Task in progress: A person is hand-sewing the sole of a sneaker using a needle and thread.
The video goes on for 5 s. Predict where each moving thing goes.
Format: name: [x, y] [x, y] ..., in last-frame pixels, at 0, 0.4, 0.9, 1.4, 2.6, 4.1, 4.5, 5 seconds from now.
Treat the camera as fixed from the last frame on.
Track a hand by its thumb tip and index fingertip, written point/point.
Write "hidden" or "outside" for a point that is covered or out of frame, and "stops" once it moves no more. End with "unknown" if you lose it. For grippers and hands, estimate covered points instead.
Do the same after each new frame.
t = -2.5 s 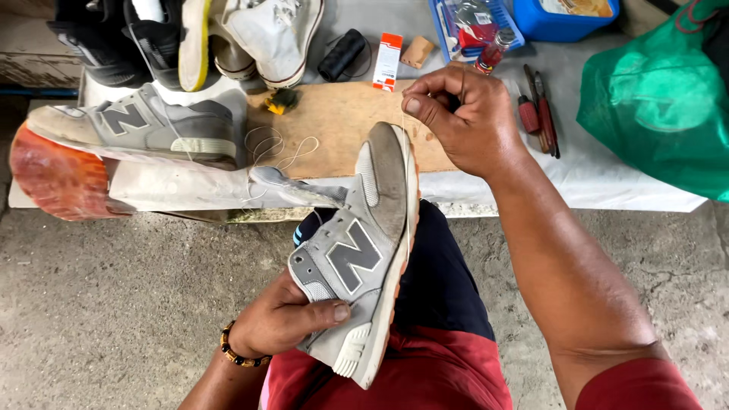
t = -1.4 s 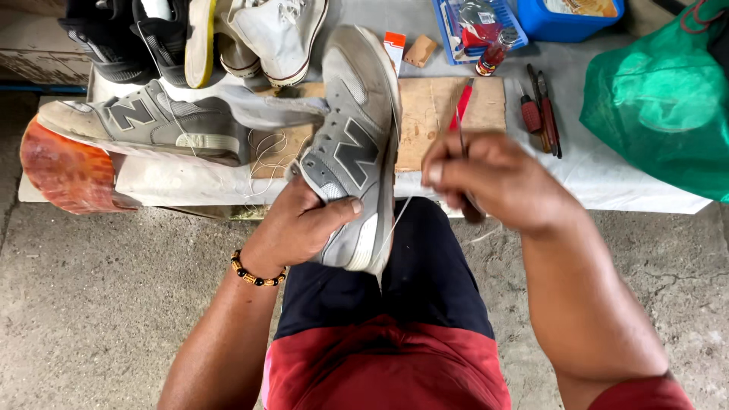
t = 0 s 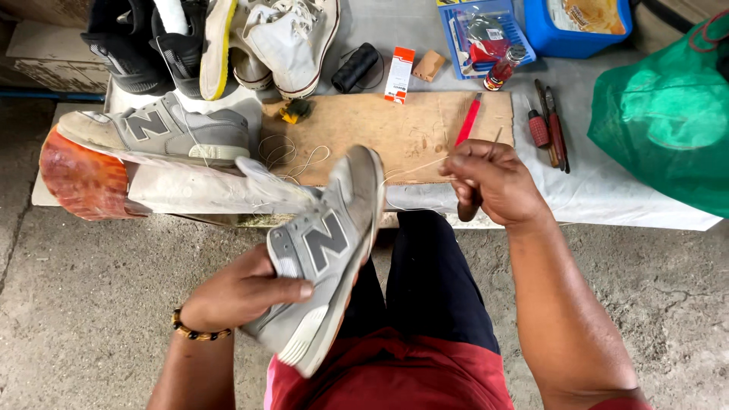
grey New Balance sneaker with loose tongue: [323, 253] [325, 207] [305, 216] [340, 227] [373, 300] [377, 297] stops
wooden-handled sewing awl: [474, 188] [436, 223] [499, 170] [406, 239] [431, 279] [433, 276] [441, 270] [447, 276]
white sewing thread: [415, 170] [388, 205] [398, 187] [391, 188] [414, 202] [414, 202] [414, 202] [420, 199]
left hand: [315, 282]/[341, 249] [319, 239]/[336, 208] [299, 254]/[301, 211] [338, 257]/[344, 222] [373, 319]/[378, 294] [384, 321]/[389, 295] [344, 284]/[359, 298] [309, 305]/[318, 311]
right hand: [450, 158]/[444, 166] [411, 203]/[406, 163] [472, 164]/[474, 165] [395, 232]/[387, 203] [443, 299]/[422, 272] [442, 307]/[410, 302] [443, 301]/[423, 295] [433, 302]/[428, 300]

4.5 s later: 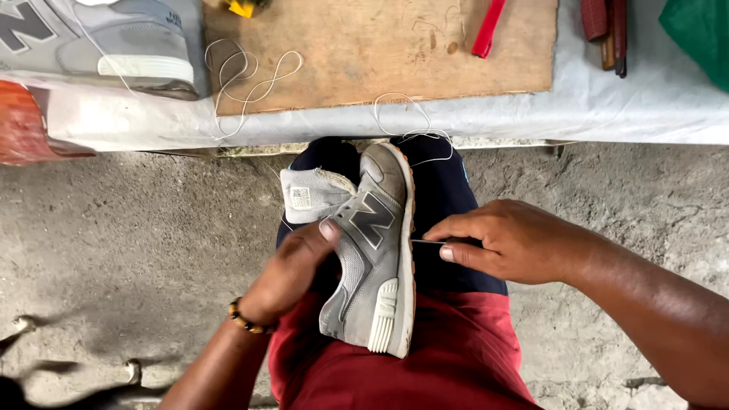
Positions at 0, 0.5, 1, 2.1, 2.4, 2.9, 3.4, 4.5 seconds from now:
wooden-handled sewing awl: [453, 241] [460, 245] [458, 242] [475, 242] [475, 242] [450, 243] [470, 222] [468, 233]
white sewing thread: [412, 128] [423, 129] [417, 129] [469, 174] [433, 188] [428, 190] [433, 201] [429, 214]
left hand: [332, 232]/[351, 245] [288, 263]/[301, 269] [327, 251]/[329, 244] [364, 271]/[376, 246] [307, 259]/[310, 257] [370, 243]/[383, 243] [368, 233]/[380, 240] [337, 248]/[345, 258]
right hand: [448, 252]/[425, 242] [436, 251]/[430, 246] [428, 238]/[423, 235] [532, 152]/[546, 127] [461, 208]/[464, 187] [419, 245]/[419, 241] [423, 247]/[471, 235] [446, 237]/[433, 226]

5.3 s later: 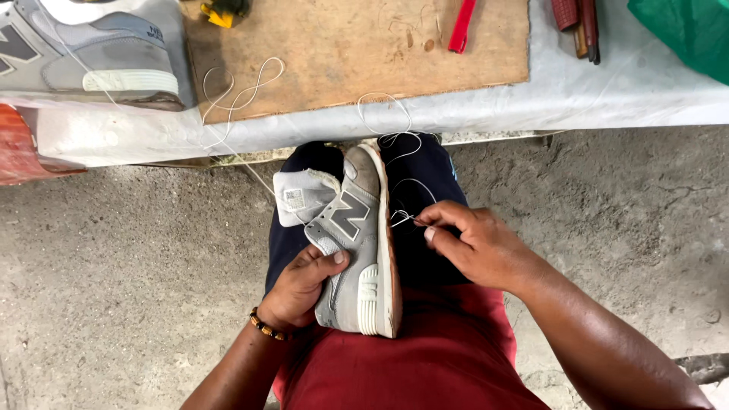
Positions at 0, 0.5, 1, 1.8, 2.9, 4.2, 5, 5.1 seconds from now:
grey New Balance sneaker with loose tongue: [358, 239] [359, 237] [352, 255] [352, 255] [352, 255] [352, 255] [352, 255] [353, 242]
wooden-handled sewing awl: [439, 223] [450, 230] [491, 248] [444, 215] [505, 157] [534, 63] [425, 203] [426, 201]
white sewing thread: [407, 207] [412, 211] [436, 218] [376, 158] [409, 160] [402, 135] [368, 116] [368, 116]
left hand: [350, 251]/[356, 250] [307, 230]/[300, 238] [407, 240]/[412, 207] [413, 167]/[426, 154] [402, 92]/[402, 92] [407, 86]/[423, 81] [321, 212]/[302, 213] [337, 251]/[315, 253]
right hand: [431, 232]/[418, 221] [442, 230]/[432, 224] [486, 240]/[464, 245] [416, 215]/[410, 180] [469, 147]/[478, 145] [493, 57]/[499, 35] [402, 202]/[391, 195] [411, 204]/[415, 202]

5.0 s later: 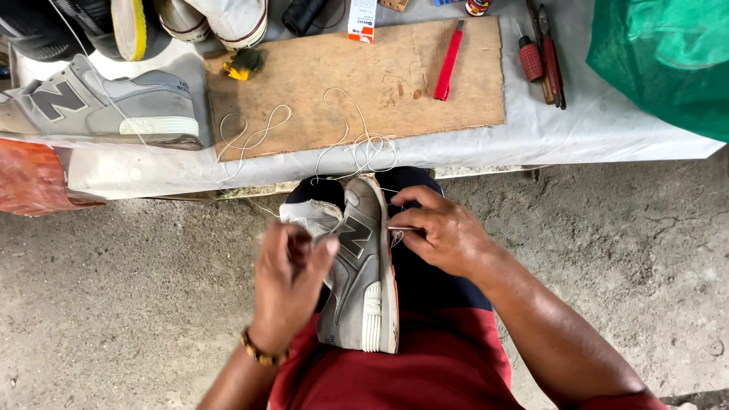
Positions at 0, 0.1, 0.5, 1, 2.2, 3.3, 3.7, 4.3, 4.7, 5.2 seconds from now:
wooden-handled sewing awl: [419, 230] [422, 229] [437, 258] [415, 247] [464, 214] [455, 200] [454, 196] [447, 192] [461, 178] [477, 169]
white sewing thread: [370, 154] [370, 154] [370, 154] [376, 159] [413, 230] [410, 210] [405, 200] [404, 210] [406, 192] [390, 172]
left hand: [326, 240]/[309, 242] [340, 277]/[319, 280] [353, 282]/[356, 254] [316, 275]/[308, 290] [285, 242]/[272, 239] [424, 224]/[429, 185] [406, 211]/[410, 211] [413, 201]/[419, 146] [371, 176]/[368, 127] [323, 151]/[327, 110]
right hand: [400, 232]/[390, 225] [408, 233]/[412, 232] [428, 226]/[441, 241] [384, 263]/[412, 260] [431, 207]/[427, 212] [417, 204]/[415, 207] [419, 197]/[412, 196] [391, 202]/[385, 199] [428, 178]/[423, 177] [443, 170]/[437, 172]

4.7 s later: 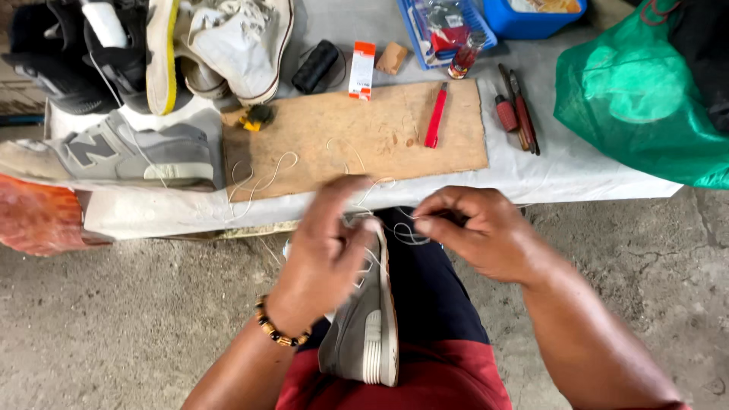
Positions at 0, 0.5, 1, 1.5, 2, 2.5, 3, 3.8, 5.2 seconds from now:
wooden-handled sewing awl: [450, 219] [463, 211] [488, 197] [486, 191] [480, 194] [433, 199] [429, 185] [480, 91] [396, 185]
white sewing thread: [401, 231] [387, 213] [368, 209] [360, 176] [366, 212] [399, 206] [394, 194] [331, 140] [362, 223]
small red glass bottle: [462, 60] [462, 60] [462, 60] [462, 60] [462, 60] [462, 60] [462, 60] [466, 58] [380, 174]
small round metallic bottle cap: [476, 39] [476, 39] [476, 39] [476, 39] [476, 39] [476, 39] [476, 39] [479, 38] [368, 159]
left hand: [371, 218]/[368, 176] [328, 196]/[332, 161] [260, 163]/[259, 139] [241, 155]/[247, 120] [274, 158]/[285, 125] [406, 210]/[408, 178] [406, 195]/[412, 171] [326, 157]/[337, 141] [363, 150]/[341, 179]
right hand: [420, 218]/[416, 218] [433, 212]/[428, 213] [454, 197]/[449, 201] [454, 196]/[447, 194] [447, 196]/[440, 196] [397, 207]/[397, 207] [399, 192]/[398, 190] [457, 64]/[477, 59] [373, 190]/[376, 161]

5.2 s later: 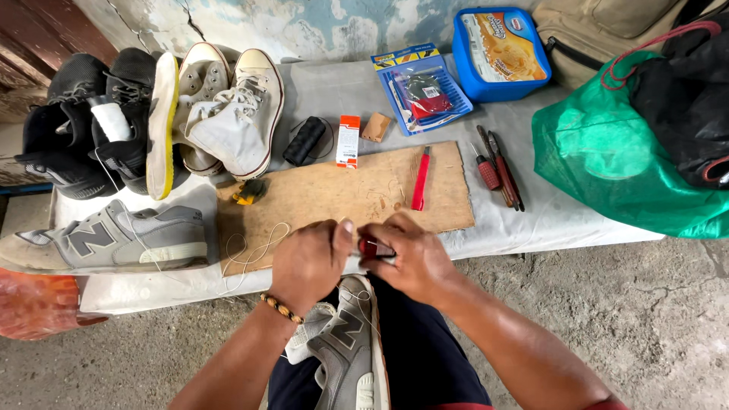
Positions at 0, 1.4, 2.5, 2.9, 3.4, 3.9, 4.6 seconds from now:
wooden-handled sewing awl: [385, 255] [425, 217] [405, 251] [376, 274] [403, 251] [416, 245] [398, 227]
white sewing thread: [353, 296] [357, 298] [352, 258] [333, 223] [323, 218] [326, 226] [347, 298]
small red glass bottle: [368, 247] [386, 192] [386, 192] [386, 192] [386, 192] [386, 192] [376, 214]
small round metallic bottle cap: [352, 245] [345, 230] [310, 240] [282, 241] [240, 213] [230, 187] [332, 205]
left hand: [350, 225]/[331, 251] [336, 232]/[348, 213] [297, 220]/[340, 218] [258, 224]/[312, 215] [216, 203]/[264, 189] [202, 185]/[243, 165] [350, 199]/[350, 194]
right hand: [363, 261]/[365, 233] [409, 203]/[404, 180] [371, 245]/[369, 211] [360, 243]/[355, 229] [372, 242]/[377, 244] [394, 242]/[401, 243] [360, 228]/[374, 206]

